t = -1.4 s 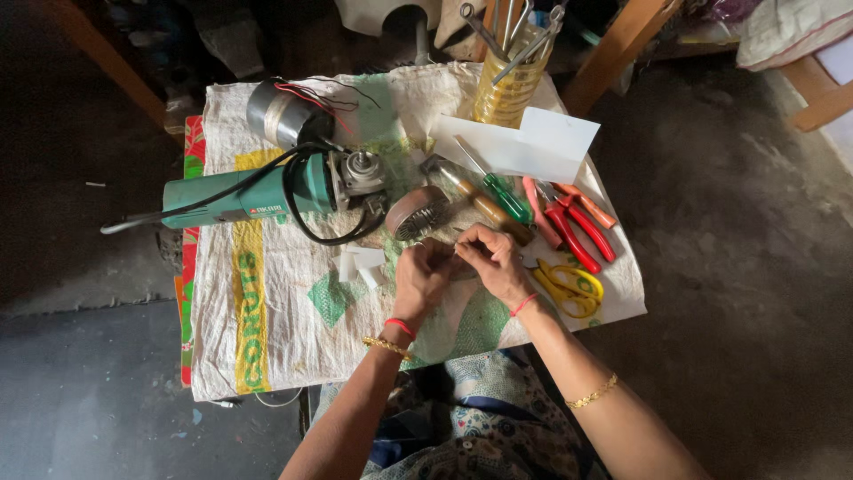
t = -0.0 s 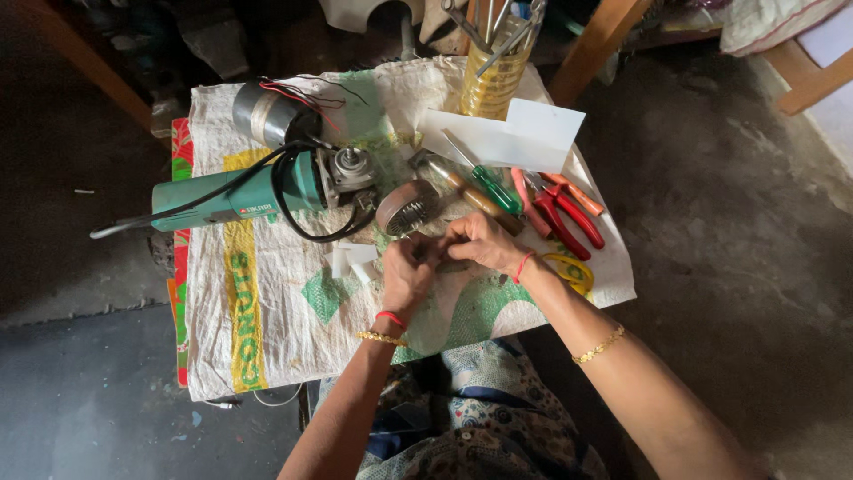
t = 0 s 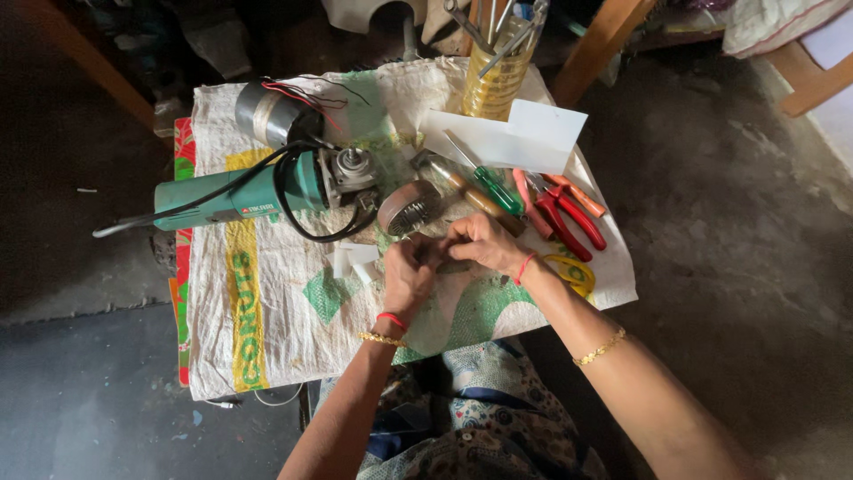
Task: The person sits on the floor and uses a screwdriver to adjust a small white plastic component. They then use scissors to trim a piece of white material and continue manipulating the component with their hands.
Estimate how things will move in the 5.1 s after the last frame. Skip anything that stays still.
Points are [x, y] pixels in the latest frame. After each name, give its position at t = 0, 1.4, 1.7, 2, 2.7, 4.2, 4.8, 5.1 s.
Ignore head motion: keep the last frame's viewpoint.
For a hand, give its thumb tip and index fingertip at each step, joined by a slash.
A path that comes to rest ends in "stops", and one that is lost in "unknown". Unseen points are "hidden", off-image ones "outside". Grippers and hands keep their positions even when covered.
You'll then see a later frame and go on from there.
yellow-handled scissors: [564, 271] [569, 274] [585, 259] [571, 256] [556, 246] [560, 260] [560, 264] [560, 245]
left hand: [440, 247]/[438, 245] [466, 281]/[464, 268] [458, 300]/[458, 277] [450, 290]/[449, 253] [446, 292]/[448, 261] [450, 293]/[451, 268] [449, 295]/[446, 270] [448, 300]/[445, 278]
right hand: [453, 255]/[450, 254] [495, 245]/[482, 230] [492, 252]/[494, 238] [484, 252]/[479, 246] [480, 252]/[467, 247] [474, 257]/[469, 248] [475, 245]/[464, 241] [483, 252]/[467, 249]

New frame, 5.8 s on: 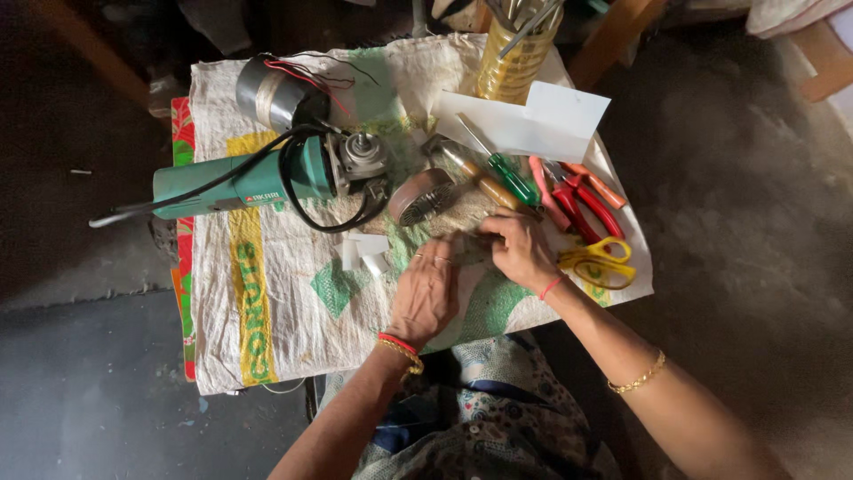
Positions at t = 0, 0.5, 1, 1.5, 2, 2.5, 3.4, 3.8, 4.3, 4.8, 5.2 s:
yellow-handled scissors: [581, 260] [582, 250] [582, 246] [582, 238] [578, 244] [582, 239] [580, 243] [581, 246] stops
left hand: [452, 274]/[449, 227] [449, 271]/[446, 208] [449, 269]/[443, 212] [448, 268]/[443, 212] [449, 266]/[442, 213] [447, 268]/[443, 216] [452, 270]/[445, 222] [448, 269]/[445, 222] [450, 269]/[446, 221] [449, 268]/[449, 222] [442, 264]/[433, 215]
right hand: [499, 240]/[485, 232] [501, 251]/[487, 245] [499, 251]/[496, 247] [503, 252]/[495, 248] [496, 243]/[484, 239] [494, 240]/[487, 239] [496, 251]/[486, 242] [495, 250]/[490, 249] [494, 252]/[489, 251] [490, 258]/[486, 255] [484, 240]/[470, 242]

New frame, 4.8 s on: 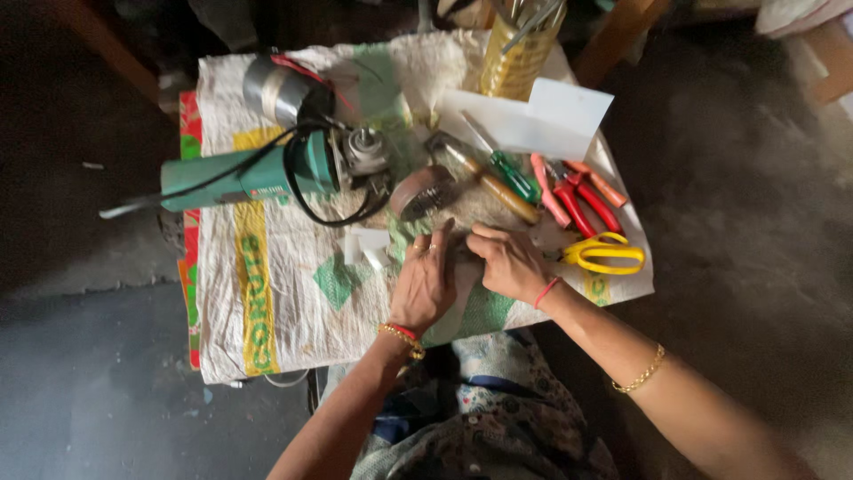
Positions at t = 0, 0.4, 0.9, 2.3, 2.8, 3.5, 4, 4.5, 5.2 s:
round motor stator: [422, 193] [422, 193] [422, 193] [422, 193] [422, 193] [422, 193] [422, 193] [422, 193] [442, 190]
small white plastic piece: hidden hidden [456, 235] [456, 243] [456, 246] [456, 243] [456, 242] [452, 238] [456, 204]
left hand: [448, 265]/[449, 219] [441, 261]/[432, 211] [446, 248]/[449, 236] [448, 242]/[446, 242] [447, 242]/[446, 242] [457, 256]/[454, 238] [448, 241]/[450, 236] [437, 250]/[443, 232] [470, 154]/[458, 146]
right hand: [490, 256]/[485, 253] [484, 238]/[469, 240] [473, 231]/[465, 225] [476, 248]/[460, 228] [480, 252]/[462, 232] [469, 248]/[469, 242] [474, 251]/[472, 240] [466, 243]/[463, 235] [466, 201]/[461, 202]

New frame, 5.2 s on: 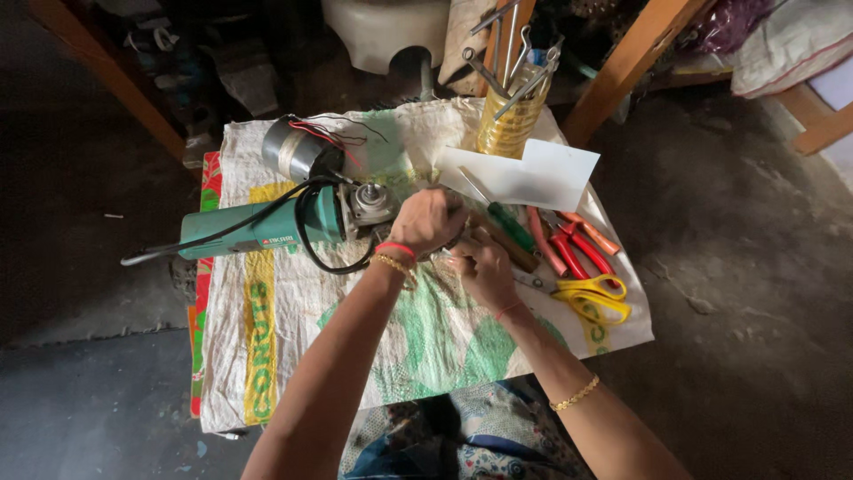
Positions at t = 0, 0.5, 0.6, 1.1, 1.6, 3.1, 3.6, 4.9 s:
right hand: [459, 250]/[455, 251] [458, 251]/[456, 249] [460, 251]/[454, 249] [455, 252]/[455, 255] [447, 257]/[449, 251] [439, 254]/[462, 245] [451, 252]/[457, 254] [452, 249]/[454, 251]

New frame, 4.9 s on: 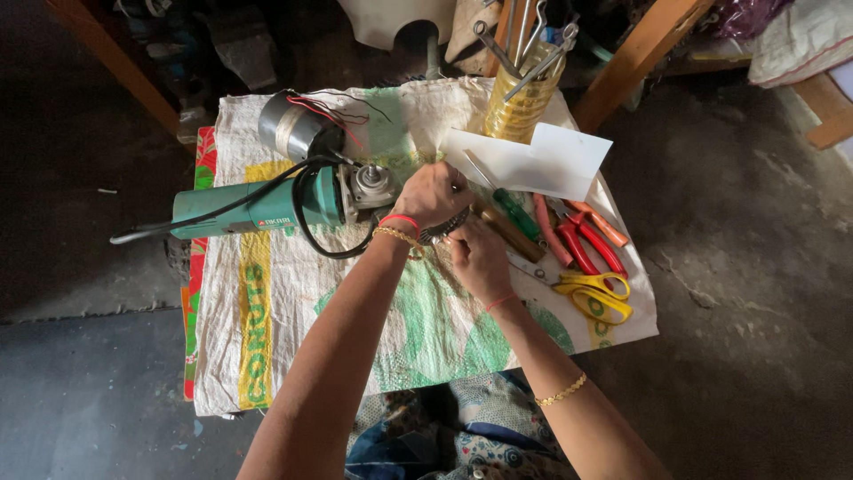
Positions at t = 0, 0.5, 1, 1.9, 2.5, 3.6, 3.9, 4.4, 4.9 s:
green-handled screwdriver: [505, 200] [505, 200] [505, 200] [505, 200] [505, 200] [505, 201] [521, 244] [501, 278] [492, 279]
left hand: [470, 195]/[461, 191] [469, 194]/[462, 192] [470, 193]/[458, 184] [467, 195]/[461, 188] [461, 191]/[445, 187] [473, 189]/[451, 196] [470, 190]/[446, 191] stops
right hand: [454, 235]/[456, 238] [449, 240]/[449, 237] [445, 240]/[450, 241] [449, 245]/[447, 221] [451, 237]/[454, 236] [517, 213]/[521, 202] [535, 261]/[540, 258] [520, 298]/[520, 282] [503, 289]/[496, 272]

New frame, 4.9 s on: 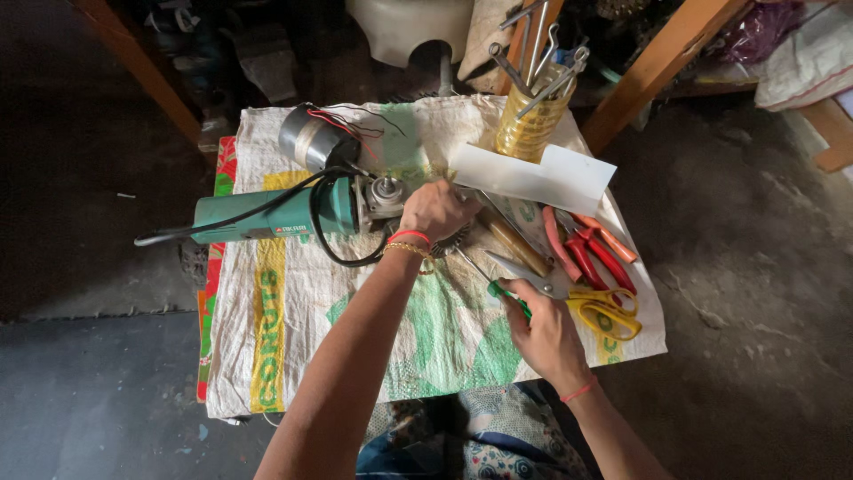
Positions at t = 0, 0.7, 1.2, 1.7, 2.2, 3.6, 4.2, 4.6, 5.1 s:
green-handled screwdriver: [498, 289] [486, 286] [495, 281] [483, 286] [486, 288] [529, 249] [487, 288] [483, 288] [476, 279]
right hand: [509, 299]/[502, 283] [498, 307]/[484, 269] [508, 303]/[487, 263] [483, 302]/[481, 265] [483, 296]/[478, 275] [522, 261]/[520, 247] [484, 298]/[478, 277] [480, 294]/[472, 277] [476, 301]/[474, 267]

